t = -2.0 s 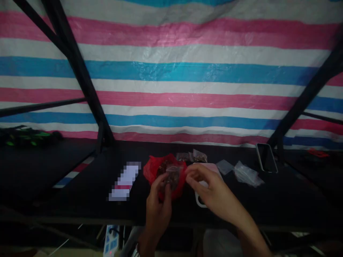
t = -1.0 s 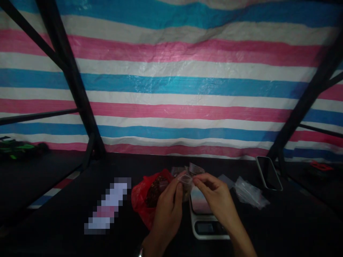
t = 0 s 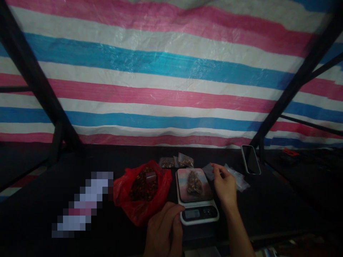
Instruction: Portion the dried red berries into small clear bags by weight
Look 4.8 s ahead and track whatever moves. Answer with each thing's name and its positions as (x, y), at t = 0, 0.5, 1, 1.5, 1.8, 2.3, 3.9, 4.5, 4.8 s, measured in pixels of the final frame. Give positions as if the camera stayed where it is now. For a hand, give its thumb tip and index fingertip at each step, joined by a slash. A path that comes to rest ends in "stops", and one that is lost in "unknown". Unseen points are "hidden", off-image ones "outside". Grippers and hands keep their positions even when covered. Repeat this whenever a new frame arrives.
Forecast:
small clear zip bag of dried berries: (194, 183) (194, 183) (194, 183) (194, 183) (186, 185) (148, 192) (191, 182) (197, 184) (197, 184)
left hand: (175, 214)/(185, 210) (184, 220)/(194, 218) (177, 205)/(186, 212) (175, 202)/(183, 207) (174, 195)/(171, 182) unknown
right hand: (214, 164)/(209, 165) (211, 165)/(206, 166) (208, 166)/(203, 168) (199, 169)/(197, 171) (189, 167)/(189, 169) (146, 180)/(143, 179) (194, 168)/(196, 168) (219, 165)/(216, 164) (213, 166)/(210, 165)

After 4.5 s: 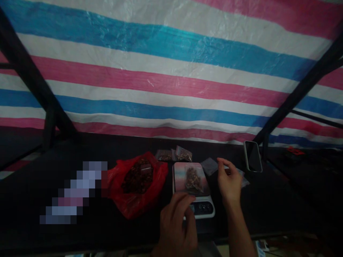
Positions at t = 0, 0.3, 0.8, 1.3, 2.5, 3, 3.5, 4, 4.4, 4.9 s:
small clear zip bag of dried berries: (193, 179) (193, 179) (193, 179) (190, 179) (116, 209) (126, 196) (130, 193) (120, 194) (185, 179) (189, 179)
small clear plastic scoop cup: (146, 168) (146, 168) (146, 168) (146, 168) (136, 178) (146, 169) (144, 171) (145, 165) (142, 169) (142, 169)
left hand: (184, 204)/(194, 197) (165, 193)/(173, 190) (161, 193)/(170, 191) (164, 194)/(171, 188) (134, 200)/(132, 189) (140, 188)/(139, 177) (145, 185)/(138, 173) (145, 184)/(139, 172) (157, 192)/(151, 175) (156, 194)/(160, 186)
right hand: (219, 160)/(215, 159) (212, 161)/(209, 160) (202, 161)/(198, 160) (192, 164)/(190, 166) (133, 173)/(133, 172) (141, 170)/(144, 160) (140, 181)/(133, 167) (141, 169)/(139, 167) (196, 161)/(196, 166) (220, 162)/(215, 163)

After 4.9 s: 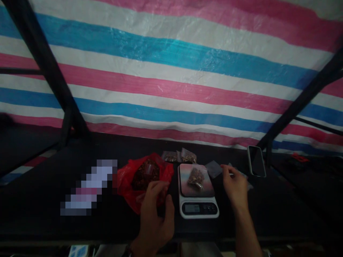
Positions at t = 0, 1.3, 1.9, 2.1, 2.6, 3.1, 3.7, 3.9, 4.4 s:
small clear zip bag of dried berries: (196, 178) (195, 179) (183, 186) (179, 186) (177, 184) (176, 184) (175, 183) (175, 183) (183, 167)
left hand: (165, 192)/(169, 184) (171, 187)/(176, 182) (174, 172)/(173, 174) (171, 171)/(171, 173) (172, 174)/(171, 174) (170, 174)/(171, 175) (170, 174)/(171, 175) (171, 174)/(172, 176) (162, 173)/(167, 166)
right hand: (224, 165)/(219, 166) (203, 164)/(204, 173) (182, 174)/(186, 168) (180, 175)/(183, 167) (178, 172)/(182, 166) (177, 171)/(181, 165) (177, 171)/(181, 165) (176, 171)/(180, 164) (189, 157)/(196, 154)

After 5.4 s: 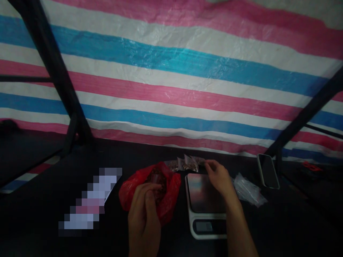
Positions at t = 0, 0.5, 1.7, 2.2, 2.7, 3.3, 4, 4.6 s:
small clear zip bag: (231, 180) (226, 178) (130, 247) (74, 228) (89, 206) (102, 208) (134, 204) (125, 206)
small clear plastic scoop cup: (156, 178) (156, 178) (156, 178) (154, 183) (151, 188) (154, 194) (162, 181) (156, 173)
left hand: (149, 191)/(160, 189) (152, 191)/(164, 192) (174, 216)/(169, 196) (135, 193)/(139, 186) (127, 188)/(130, 184) (129, 190)/(135, 187) (151, 191)/(146, 181) (145, 189)/(139, 180)
right hand: (206, 165)/(203, 163) (222, 183)/(221, 180) (175, 207)/(168, 199) unknown

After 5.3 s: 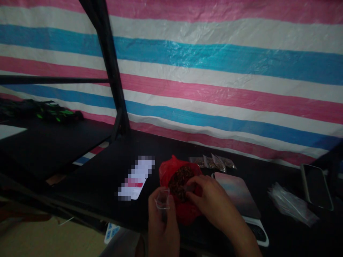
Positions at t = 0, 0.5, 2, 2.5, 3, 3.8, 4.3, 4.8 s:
small clear zip bag: (162, 202) (160, 201) (168, 188) (159, 184) (153, 183) (153, 186) (159, 192) (156, 194)
small clear plastic scoop cup: (183, 191) (179, 189) (191, 174) (184, 177) (182, 182) (189, 188) (188, 189) (185, 188)
left hand: (168, 192)/(165, 189) (164, 191)/(164, 189) (175, 177)/(168, 177) (169, 170)/(165, 177) (161, 171)/(159, 174) (159, 172)/(157, 175) (168, 179)/(164, 184) (167, 180)/(164, 186)
right hand: (191, 193)/(185, 188) (180, 190)/(177, 191) (191, 178)/(189, 166) (187, 179)/(183, 175) (183, 184)/(181, 181) (192, 191)/(189, 188) (192, 192)/(186, 188) (186, 194)/(180, 192)

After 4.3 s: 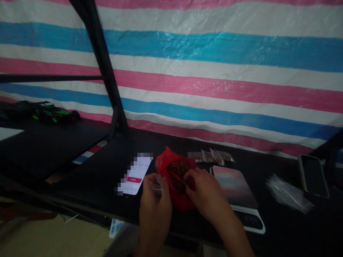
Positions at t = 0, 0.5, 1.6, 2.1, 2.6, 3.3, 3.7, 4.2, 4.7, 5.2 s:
small clear zip bag: (156, 186) (153, 188) (174, 185) (157, 179) (164, 175) (167, 173) (166, 172) (167, 174) (163, 175) (173, 178)
small clear plastic scoop cup: (185, 183) (183, 182) (181, 174) (188, 168) (184, 168) (196, 173) (194, 175) (189, 176) (186, 178) (186, 169)
left hand: (165, 174)/(161, 179) (163, 174)/(162, 181) (182, 181)/(180, 176) (164, 170)/(160, 173) (170, 174)/(166, 173) (176, 173)/(171, 172) (177, 172)/(170, 171) (176, 174)/(171, 173) (173, 173)/(168, 172) (183, 172)/(178, 173)
right hand: (190, 185)/(184, 182) (184, 188)/(178, 186) (184, 183)/(178, 166) (188, 170)/(186, 164) (184, 167)/(181, 163) (193, 173)/(193, 171) (196, 178)/(190, 173) (189, 179)/(187, 175) (187, 181)/(185, 178) (190, 171)/(188, 166)

